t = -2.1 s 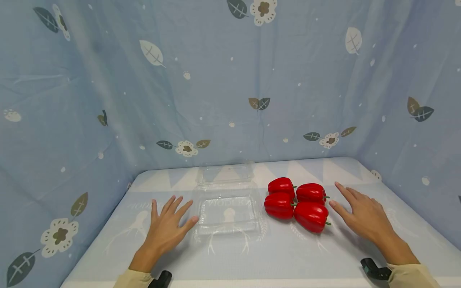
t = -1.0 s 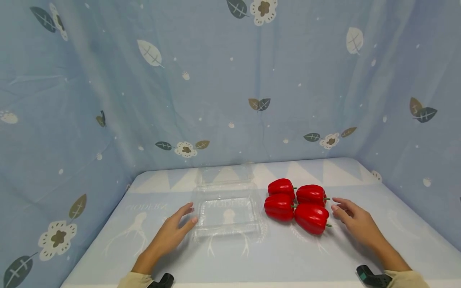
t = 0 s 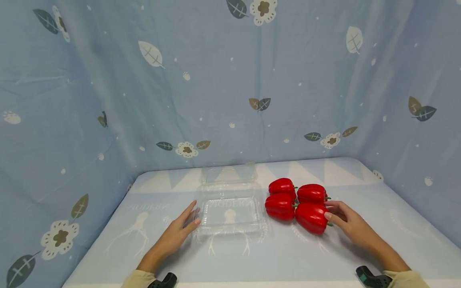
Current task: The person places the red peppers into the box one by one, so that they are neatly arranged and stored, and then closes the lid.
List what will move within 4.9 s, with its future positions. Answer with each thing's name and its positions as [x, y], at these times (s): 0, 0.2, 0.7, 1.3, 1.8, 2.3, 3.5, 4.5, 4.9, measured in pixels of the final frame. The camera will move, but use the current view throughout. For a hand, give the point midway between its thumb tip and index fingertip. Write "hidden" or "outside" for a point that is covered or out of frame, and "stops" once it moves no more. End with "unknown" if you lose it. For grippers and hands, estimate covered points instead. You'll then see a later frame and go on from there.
red bell pepper: [312, 218] [312, 217] [313, 218] [314, 216] [316, 212] [318, 210] [305, 190] [284, 185] [278, 180]
right hand: [322, 209] [320, 211] [317, 217] [319, 212] [323, 207] [325, 203] [311, 181] [288, 174] [282, 176]

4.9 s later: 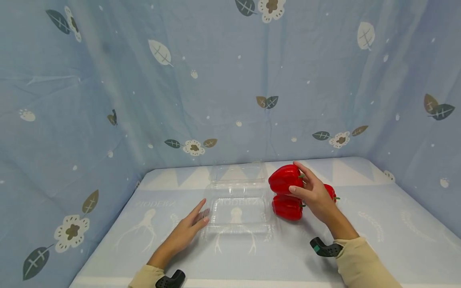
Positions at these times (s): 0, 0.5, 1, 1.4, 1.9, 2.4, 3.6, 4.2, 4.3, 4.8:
red bell pepper: [285, 179] [278, 182] [271, 186] [268, 187] [262, 188] [258, 186] [241, 191] [234, 195] [233, 196] [230, 200]
right hand: [289, 175] [281, 179] [271, 182] [265, 182] [257, 183] [252, 176] [236, 186] [226, 193] [226, 195] [224, 197]

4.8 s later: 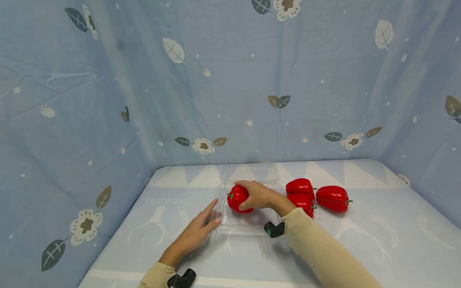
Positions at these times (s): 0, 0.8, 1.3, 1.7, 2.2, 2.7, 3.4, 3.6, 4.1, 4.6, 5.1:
right hand: [234, 197] [235, 197] [234, 197] [237, 194] [247, 192] [265, 190] [298, 187] [304, 189] [308, 197] [308, 202] [308, 204]

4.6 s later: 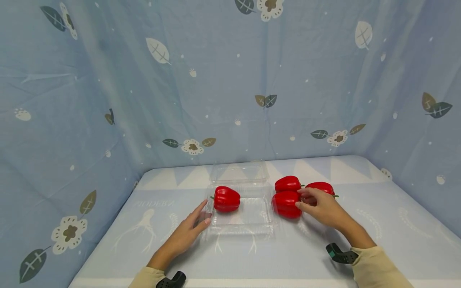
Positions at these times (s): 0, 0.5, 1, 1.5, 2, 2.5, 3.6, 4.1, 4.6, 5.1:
red bell pepper: [287, 204] [287, 204] [287, 204] [287, 204] [289, 203] [295, 195] [297, 193] [296, 193] [295, 191] [294, 189]
right hand: [296, 199] [296, 201] [294, 201] [293, 204] [295, 203] [301, 192] [301, 184] stops

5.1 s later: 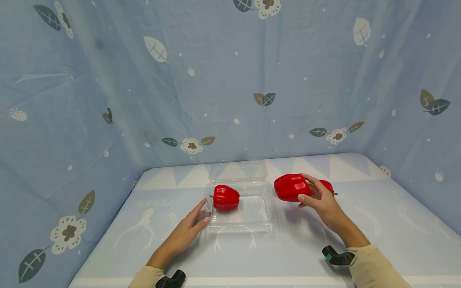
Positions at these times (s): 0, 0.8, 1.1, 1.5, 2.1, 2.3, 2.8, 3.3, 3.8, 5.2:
red bell pepper: [292, 188] [290, 189] [288, 187] [286, 186] [283, 185] [281, 185] [277, 183] [272, 183] [270, 182] [260, 181]
right hand: [297, 185] [291, 182] [288, 179] [287, 178] [286, 176] [284, 175] [279, 173] [272, 173] [269, 172] [256, 174]

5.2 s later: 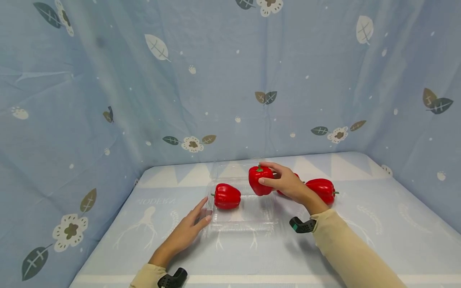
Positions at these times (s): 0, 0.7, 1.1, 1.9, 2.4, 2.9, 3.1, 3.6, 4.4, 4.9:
red bell pepper: [261, 180] [258, 180] [257, 181] [253, 185] [255, 187] [254, 190] [254, 190] [254, 193] stops
right hand: [258, 172] [255, 172] [253, 175] [248, 180] [248, 183] [247, 187] [246, 188] [245, 192] stops

